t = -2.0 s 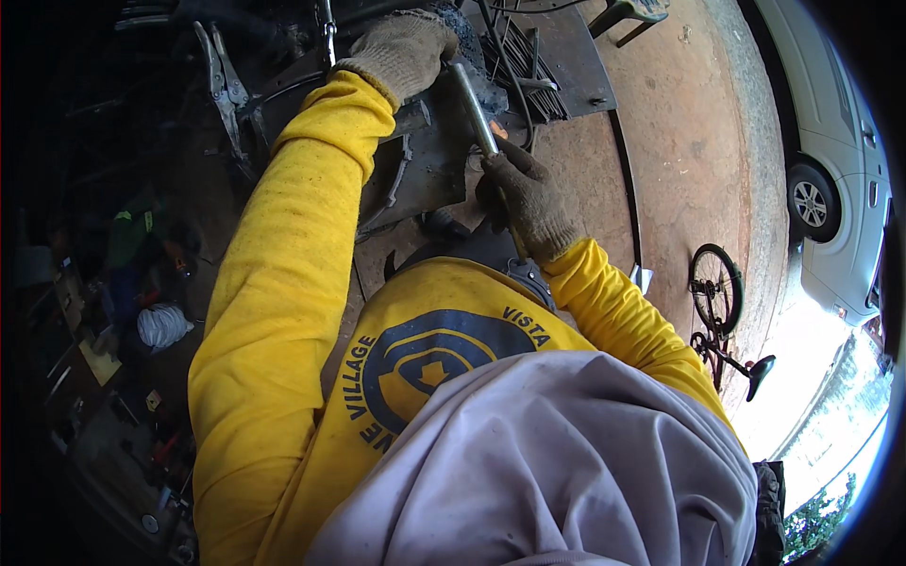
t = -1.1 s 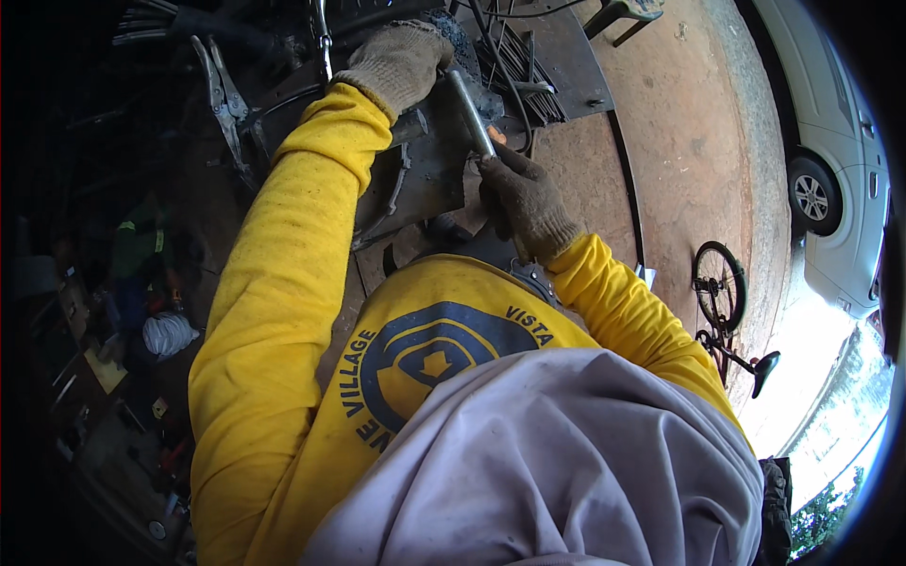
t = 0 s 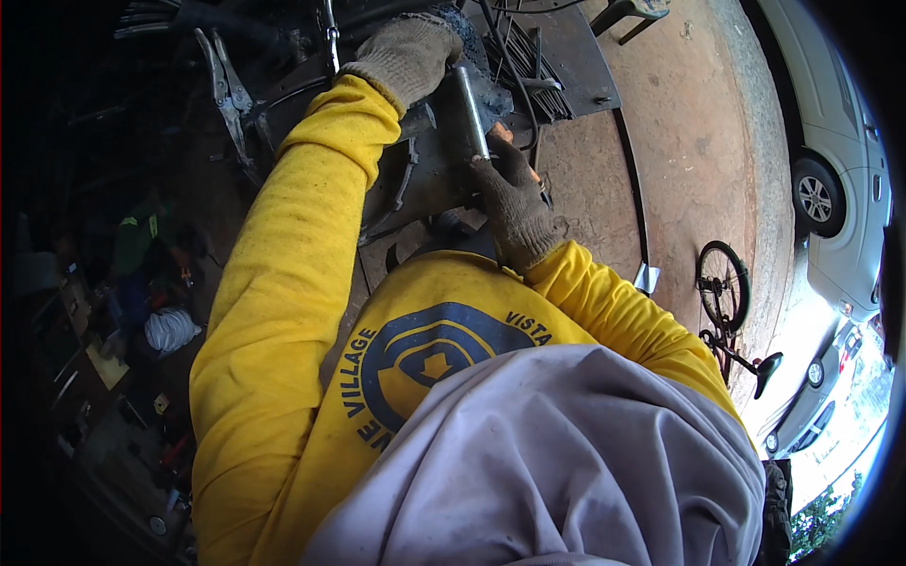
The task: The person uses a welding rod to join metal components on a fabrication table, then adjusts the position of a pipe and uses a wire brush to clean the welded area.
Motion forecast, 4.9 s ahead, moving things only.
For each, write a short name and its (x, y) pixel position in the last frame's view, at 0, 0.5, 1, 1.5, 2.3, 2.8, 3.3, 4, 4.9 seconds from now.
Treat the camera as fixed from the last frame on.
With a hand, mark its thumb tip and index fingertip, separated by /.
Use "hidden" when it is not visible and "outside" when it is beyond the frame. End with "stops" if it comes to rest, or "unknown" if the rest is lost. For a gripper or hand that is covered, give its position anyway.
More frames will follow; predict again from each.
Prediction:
silver metal pipe: (480, 137) (471, 139) (482, 141) (623, 162) (559, 60) stops
thin bent steel rod: hidden hidden hidden (459, 82) (464, 82) (466, 82) (656, 173) (752, 100) outside
left hand: (435, 56)/(449, 49) (432, 54)/(447, 49) (428, 57)/(444, 47) (428, 55)/(439, 51) (453, 78)/(464, 75) (445, 60)/(455, 58) (632, 156)/(644, 149) (755, 108)/(754, 88) outside
right hand: (473, 163)/(486, 148) (459, 163)/(465, 144) (469, 158)/(473, 144) (615, 177)/(601, 175) (561, 87)/(568, 68) (643, 229)/(653, 217) (685, 215)/(675, 198) (756, 119)/(747, 111) unknown

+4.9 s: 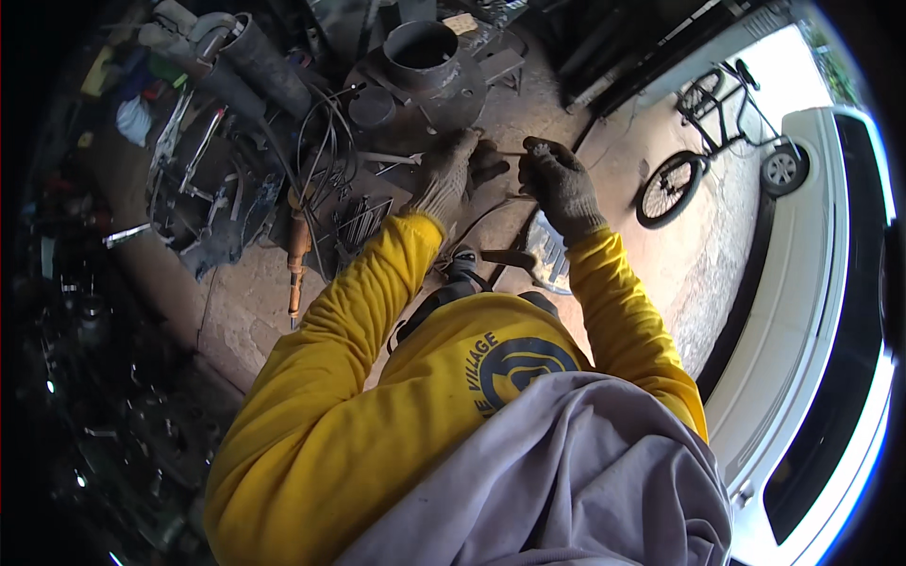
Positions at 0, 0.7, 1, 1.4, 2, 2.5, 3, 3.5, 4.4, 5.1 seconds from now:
thin bent steel rod: (508, 153) (490, 116) (482, 101) hidden hidden hidden hidden hidden hidden hidden
left hand: (474, 135)/(478, 135) (475, 117)/(466, 104) (466, 119)/(465, 95) (458, 105)/(455, 92) (497, 161)/(496, 145) (472, 147)/(468, 126) (454, 128)/(447, 110) (441, 118)/(433, 104) (430, 93)/(423, 53) (453, 105)/(428, 61)
right hand: (537, 144)/(524, 147) (477, 111)/(467, 91) (492, 100)/(482, 98) (487, 114)/(477, 95) (483, 107)/(475, 96) (472, 106)/(468, 97) (472, 116)/(466, 97) (472, 94)/(463, 98) (465, 111)/(457, 93) (484, 97)/(471, 80)

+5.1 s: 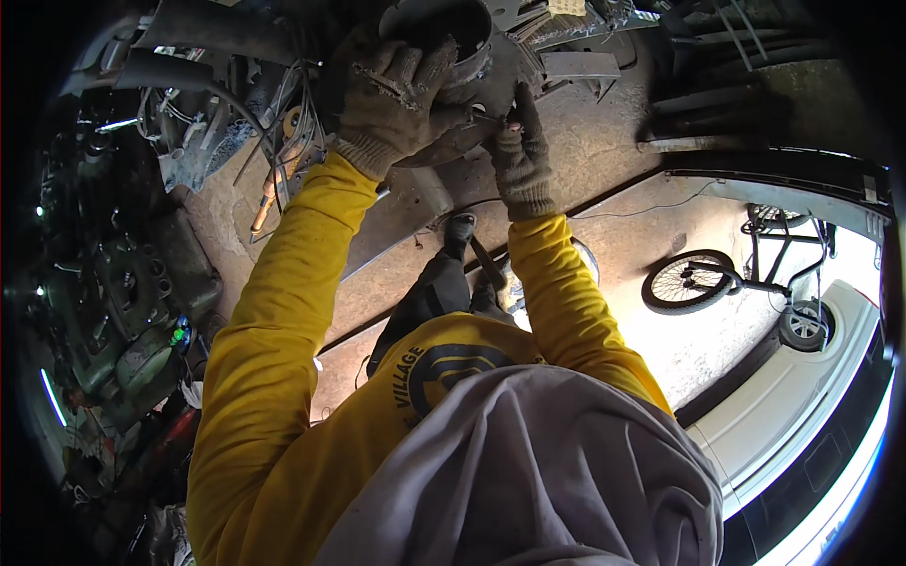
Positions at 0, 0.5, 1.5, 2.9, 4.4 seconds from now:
thin bent steel rod: hidden hidden hidden (245, 322) (112, 134)
left hand: (466, 112)/(454, 44) (466, 111)/(452, 49) (463, 124)/(448, 61) (243, 351)/(241, 343) (97, 168)/(97, 156)
right hand: (509, 119)/(515, 83) (512, 111)/(510, 84) (506, 119)/(505, 118) (252, 293)/(264, 297) (120, 188)/(122, 183)

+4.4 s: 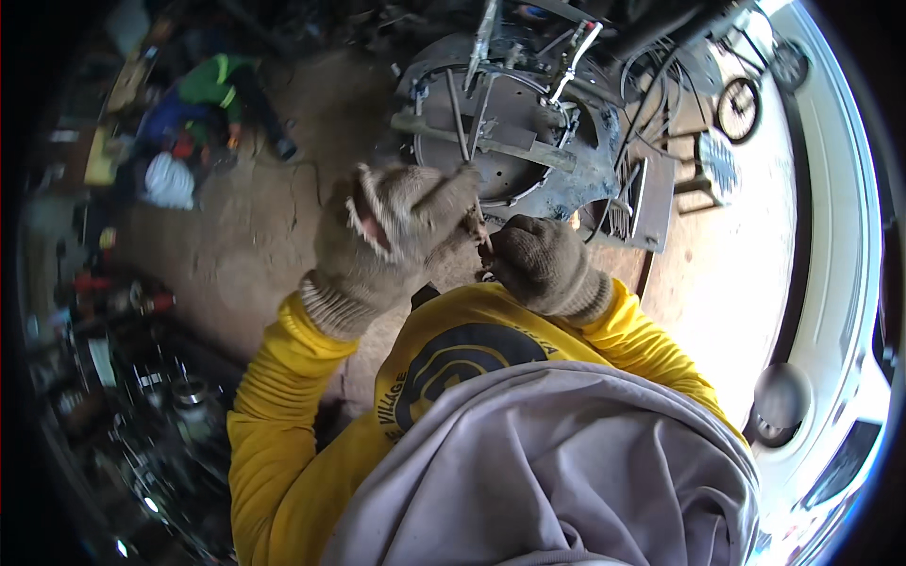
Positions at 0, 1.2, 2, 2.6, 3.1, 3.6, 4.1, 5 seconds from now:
thin bent steel rod: (464, 153) hidden hidden (476, 173) (474, 175) (477, 177) (478, 164) (482, 150)
left hand: (465, 219)/(458, 190) (466, 164)/(485, 173) (468, 180)/(487, 186) (466, 147)/(494, 153) (467, 152)/(485, 162) (471, 150)/(490, 159) (472, 135)/(497, 146) (483, 108)/(514, 125)
right hand: (490, 265)/(493, 252) (472, 231)/(489, 225) (468, 213)/(477, 206) (468, 212)/(474, 210) (464, 227)/(487, 225) (463, 212)/(477, 205) stops

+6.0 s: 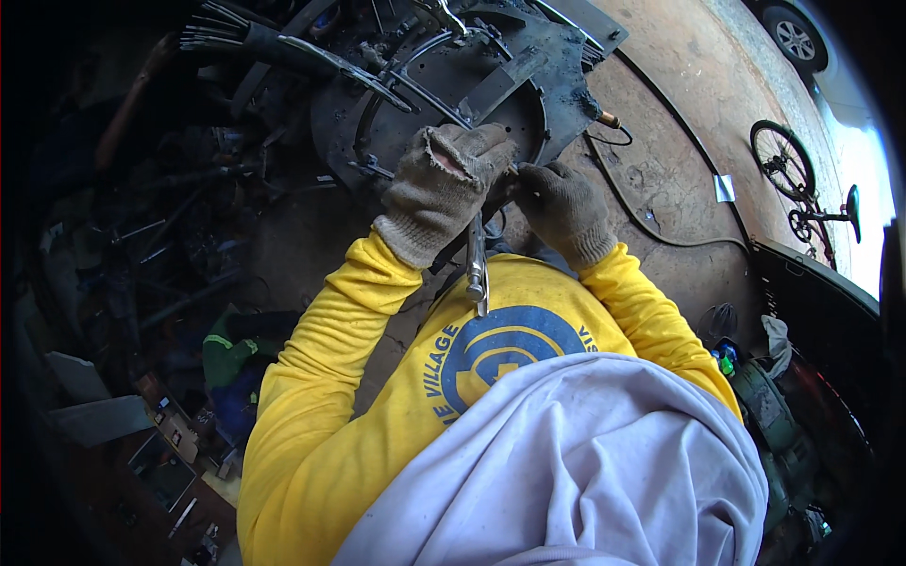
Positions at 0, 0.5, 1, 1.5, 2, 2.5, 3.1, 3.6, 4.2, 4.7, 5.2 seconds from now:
thin bent steel rod: (453, 117) (446, 128) (444, 134) (446, 117) (444, 114) (440, 116) (439, 103) stops
small white chalk stick: hidden hidden hidden hidden hidden (550, 30) (402, 62) hidden hidden hidden hidden
left hand: (484, 169)/(509, 142) (478, 182)/(503, 153) (480, 190)/(497, 161) (499, 174)/(496, 158) (488, 172)/(496, 148) (484, 172)/(504, 149) (494, 161)/(495, 135) (496, 154)/(491, 134) (497, 164)/(506, 146) (496, 162)/(495, 135) (444, 149)/(447, 122)
right hand: (521, 191)/(523, 171) (480, 16)/(465, 10) (451, 27)/(444, 30) (496, 6)/outside outside (570, 30)/(551, 22) (424, 46)/(400, 43) (409, 49)/(390, 49) (418, 42)/(397, 40) (409, 51)/(394, 51) (417, 50)/(403, 49)

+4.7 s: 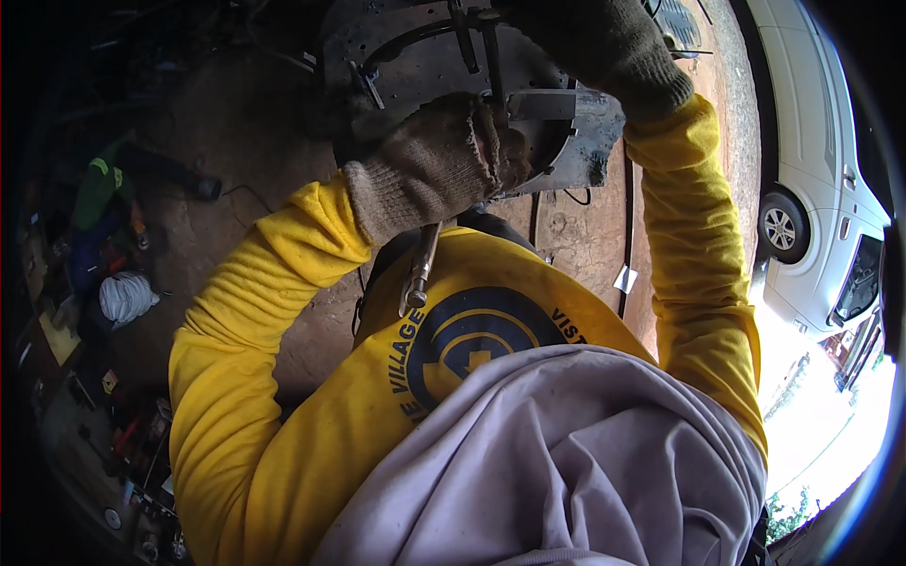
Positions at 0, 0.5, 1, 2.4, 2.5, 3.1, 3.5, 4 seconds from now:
thin bent steel rod: (495, 75) (498, 75) (496, 79) (464, 68) (464, 67) (486, 65) (502, 64) (560, 106)
left hand: (499, 166)/(517, 142) (458, 115)/(486, 96) (492, 168)/(509, 159) (478, 180)/(494, 152) (480, 179)/(497, 151) (462, 168)/(486, 152) (475, 153)/(486, 123) (466, 193)/(484, 160)
right hand: (530, 16)/(517, 2) (536, 21)/(525, 8) (648, 55)/(642, 43) (560, 51)/(542, 56) (533, 56)/(528, 59) (493, 64)/(501, 65) (495, 116)/(490, 94) (525, 176)/(550, 130)

